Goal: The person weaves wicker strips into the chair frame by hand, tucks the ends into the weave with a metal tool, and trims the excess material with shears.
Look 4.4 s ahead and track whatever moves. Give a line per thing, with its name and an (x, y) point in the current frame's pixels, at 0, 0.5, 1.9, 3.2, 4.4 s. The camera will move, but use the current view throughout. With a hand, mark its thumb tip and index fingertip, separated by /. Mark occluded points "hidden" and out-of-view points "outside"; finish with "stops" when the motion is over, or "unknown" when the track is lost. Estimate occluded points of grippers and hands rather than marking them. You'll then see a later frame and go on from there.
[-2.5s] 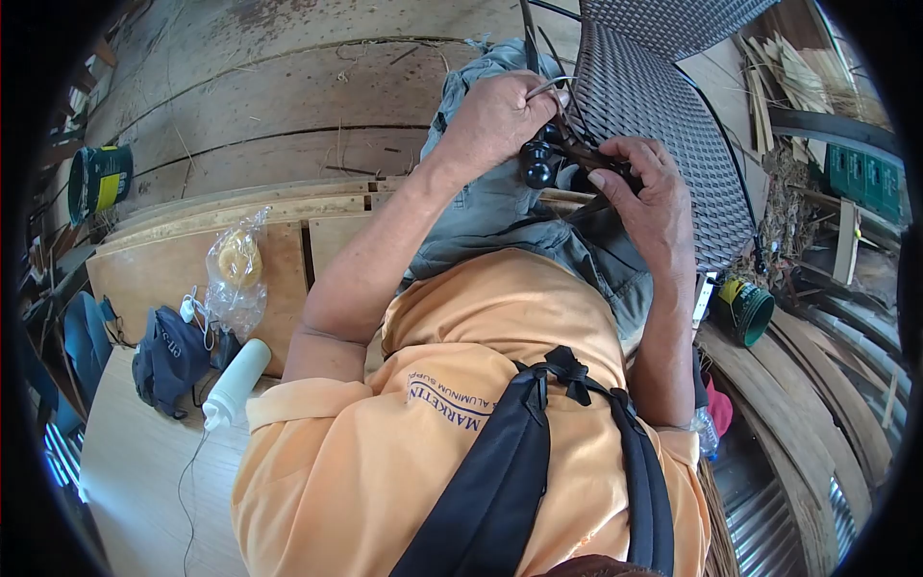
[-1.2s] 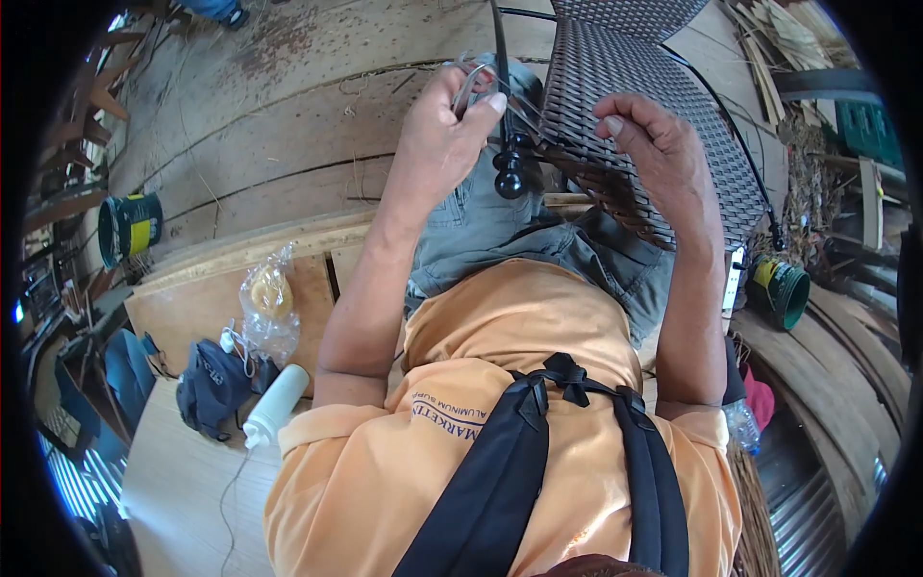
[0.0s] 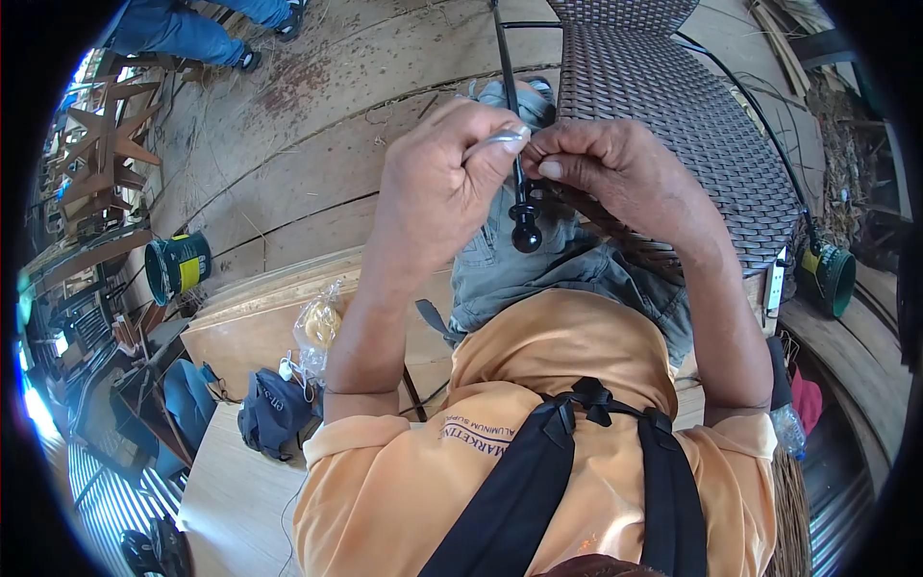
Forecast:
brown wicker chair with black metal frame: (656, 123) (677, 130) (649, 109) (633, 109) (637, 94)
curved metal weaving tool: (498, 140) (452, 152) (519, 159) (496, 174) (455, 176)
loose brown wicker strip ends: (531, 149) (494, 148) (489, 142) (474, 157) (491, 167)
left hand: (518, 136)/(511, 133) (496, 157)/(488, 166) (554, 160)/(541, 153) (522, 165)/(503, 165) (487, 165)/(479, 160)
right hand: (542, 168)/(525, 159) (503, 156)/(490, 140) (634, 221)/(634, 189) (635, 222)/(627, 189) (639, 165)/(630, 149)

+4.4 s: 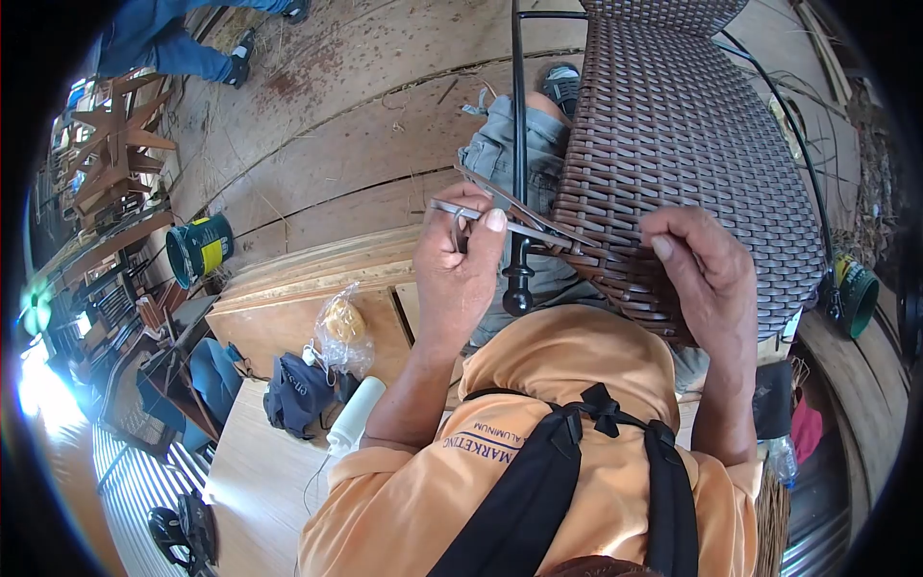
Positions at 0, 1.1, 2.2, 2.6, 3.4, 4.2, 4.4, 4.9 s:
brown wicker chair with black metal frame: (671, 151) (686, 194) (679, 228) (683, 229) (683, 226) (709, 223) (741, 208) (745, 195)
curved metal weaving tool: (459, 231) (484, 239) hidden hidden hidden hidden (554, 235) (557, 231)
loose brown wicker strip ends: (498, 221) (513, 222) (584, 259) (584, 261) (587, 257) (573, 269) (582, 269) (572, 276)
left hand: (494, 219)/(486, 212) (472, 260)/(459, 240) (510, 244)/(500, 231) (504, 226)/(498, 215) (509, 243)/(499, 230) (546, 218)/(531, 197) (548, 233)/(520, 205) (543, 228)/(510, 210)
right hand: (658, 244)/(651, 225) (549, 247)/(556, 242) (594, 285)/(602, 277) (595, 287)/(601, 277) (596, 278)/(604, 273) (600, 280)/(608, 275) (603, 290)/(616, 288) (592, 294)/(602, 284)

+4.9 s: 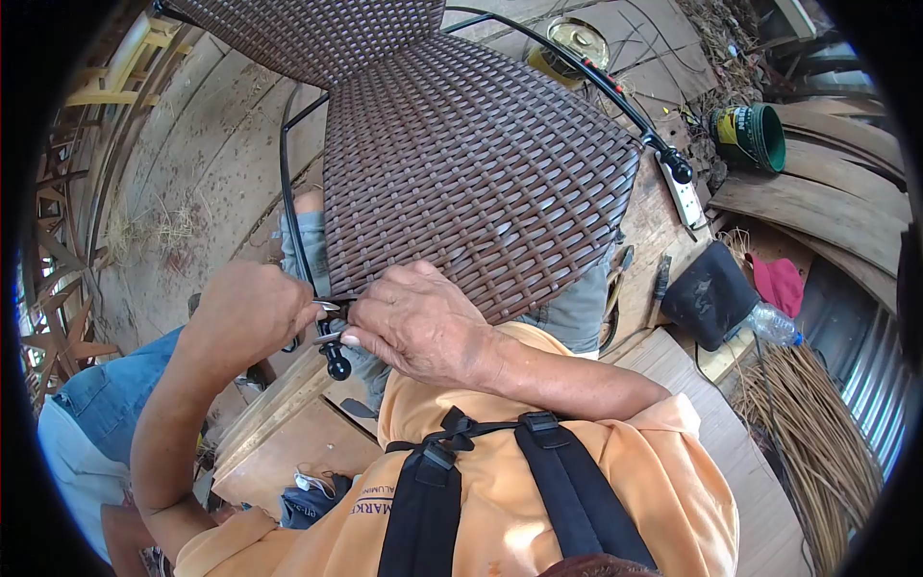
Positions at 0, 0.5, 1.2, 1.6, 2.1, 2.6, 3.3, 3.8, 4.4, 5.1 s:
brown wicker chair with black metal frame: (469, 159) (359, 223) (344, 236) (353, 237) (351, 232) (357, 222) (335, 233) (336, 233) (336, 236) (319, 231)
loose brown wicker strip ends: (330, 338) (335, 319) (336, 311) (340, 311) (339, 312) (339, 312) (345, 312) (346, 312) (347, 310) (355, 308)
left hand: (312, 311)/(287, 313) (301, 315)/(296, 313) (312, 322)/(303, 316) (293, 319)/(293, 314) (305, 309)/(303, 306) (325, 315)/(302, 307) (330, 315)/(309, 290) (330, 313)/(310, 289) (328, 313)/(311, 288) (319, 325)/(307, 307)
right hand: (352, 341)/(365, 327) (348, 330)/(359, 320) (345, 314)/(363, 311) (353, 315)/(365, 317) (349, 311)/(363, 311) (356, 318)/(370, 319) (357, 319)/(371, 321) (362, 316)/(379, 321) (360, 312)/(379, 312) (370, 321)/(361, 305)

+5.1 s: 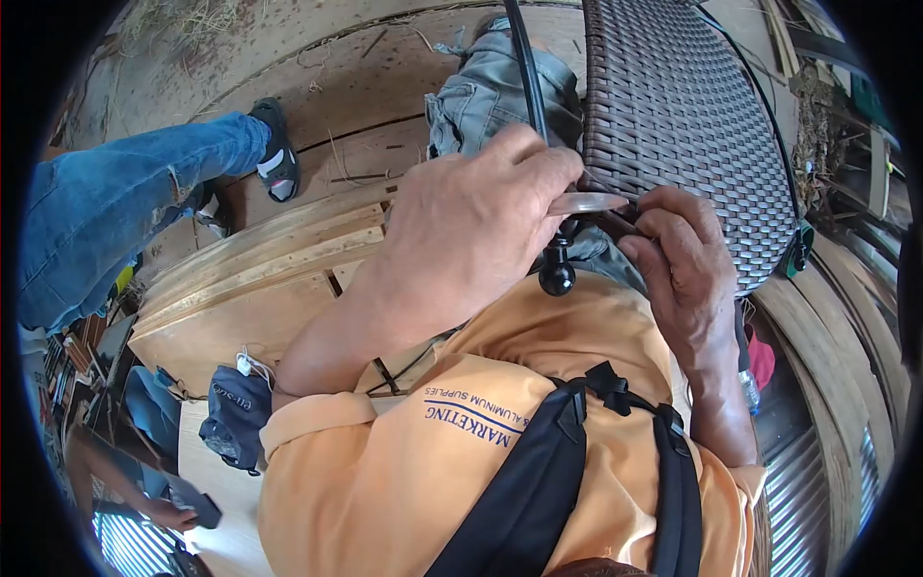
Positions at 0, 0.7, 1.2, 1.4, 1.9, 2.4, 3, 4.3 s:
brown wicker chair with black metal frame: (678, 123) (746, 135) (717, 95) (709, 78) (694, 69) (694, 49) (694, 56) (690, 64)
curved metal weaving tool: (588, 203) (589, 189) (548, 182) (545, 193) (563, 228) (552, 267) (584, 277) (570, 211)
loose brown wicker strip ends: (617, 221) (564, 125) (572, 198) (573, 193) (584, 207) (560, 165) (588, 158) (586, 144)
left hand: (552, 211)/(563, 179) (582, 212)/(550, 191) (547, 195)/(509, 182) (545, 198)/(513, 183) (567, 215)/(537, 209) (571, 245)/(556, 220) (588, 266)/(581, 233) (590, 224)/(598, 209)
right hand: (629, 247)/(644, 228) (639, 241)/(624, 211) (638, 214)/(628, 206) (643, 218)/(641, 204) (631, 235)/(637, 203) (637, 238)/(633, 206) (631, 239)/(631, 209) (628, 243)/(629, 211)

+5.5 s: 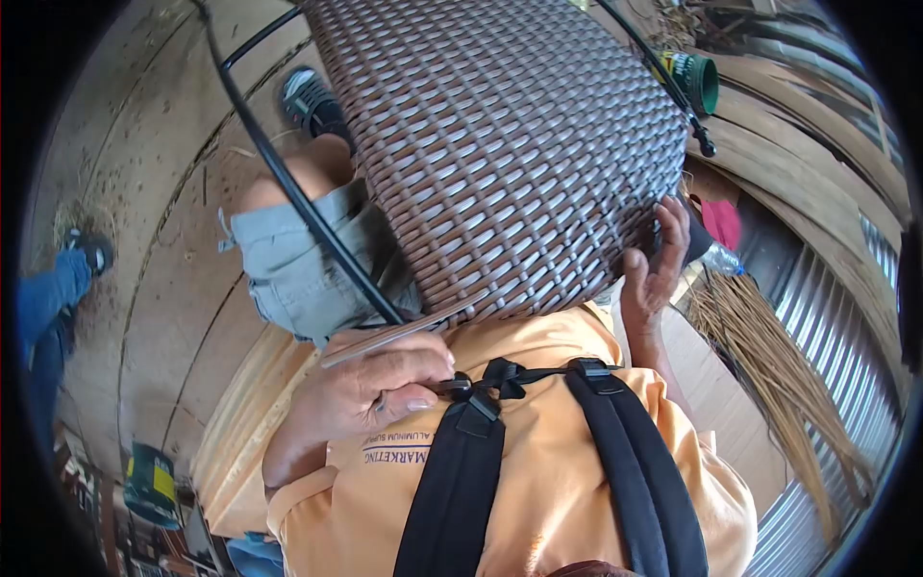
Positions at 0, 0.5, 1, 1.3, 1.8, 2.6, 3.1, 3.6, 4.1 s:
brown wicker chair with black metal frame: (498, 151) (547, 119) (553, 127) (525, 162) (521, 165) (575, 193) (525, 150) (527, 156) (528, 145)
curved metal weaving tool: (378, 402) (366, 382) (346, 373) (351, 370) (348, 365) hidden hidden hidden hidden
black-handled knife: hidden hidden hidden hidden hidden (508, 438) (649, 294) (656, 283) (662, 271)
loose brown wicker strip ends: (397, 333) (403, 333) (406, 327) (394, 329) (400, 324) (427, 385) (403, 325) (410, 323) (412, 328)
left hand: (440, 405)/(438, 373) (428, 362)/(422, 364) (414, 361)/(402, 370) (410, 357)/(407, 369) (403, 360)/(414, 364) (413, 544)/(440, 433) (441, 364)/(446, 343) (457, 365)/(439, 370) (461, 367)/(433, 381)
right hand: (623, 249)/(659, 208) (585, 293)/(636, 213) (597, 286)/(640, 214) (592, 284)/(639, 209) (593, 285)/(639, 211) (525, 490)/(476, 424) (641, 256)/(629, 269) (638, 251)/(634, 273) (637, 239)/(637, 266)

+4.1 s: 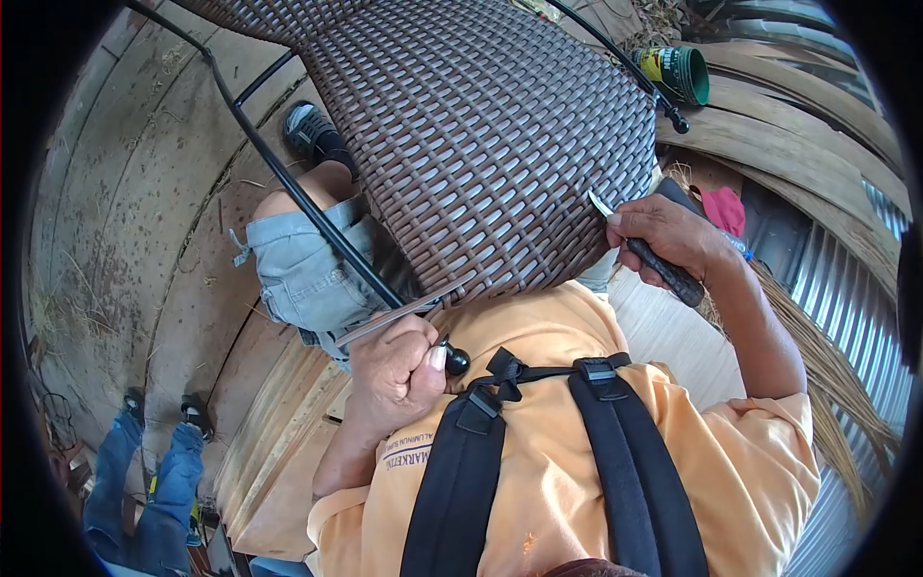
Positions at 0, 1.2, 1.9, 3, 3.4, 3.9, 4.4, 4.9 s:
brown wicker chair with black metal frame: (483, 144) (485, 133) (486, 128) (476, 147) (474, 134) (482, 126) (465, 148) (482, 131)
black-handled knife: (642, 250) (631, 240) (639, 243) (549, 278) (496, 241) (494, 234) (582, 241) (614, 264)
loose brown wicker strip ends: (397, 316) (400, 318) (400, 313) (386, 317) (387, 316) (410, 312) (444, 301) (443, 302)
left hand: (442, 350)/(419, 365) (418, 345)/(407, 358) (413, 342)/(401, 359) (399, 345)/(403, 366) (402, 349)/(400, 366) (401, 326)/(399, 290) (434, 312)/(432, 319) (439, 316)/(415, 332)
right hand: (612, 222)/(616, 248) (602, 204)/(616, 237) (614, 213)/(629, 242) (533, 271)/(561, 290) (479, 270)/(520, 251) (480, 266)/(517, 242) (550, 205)/(567, 235) (582, 240)/(602, 269)

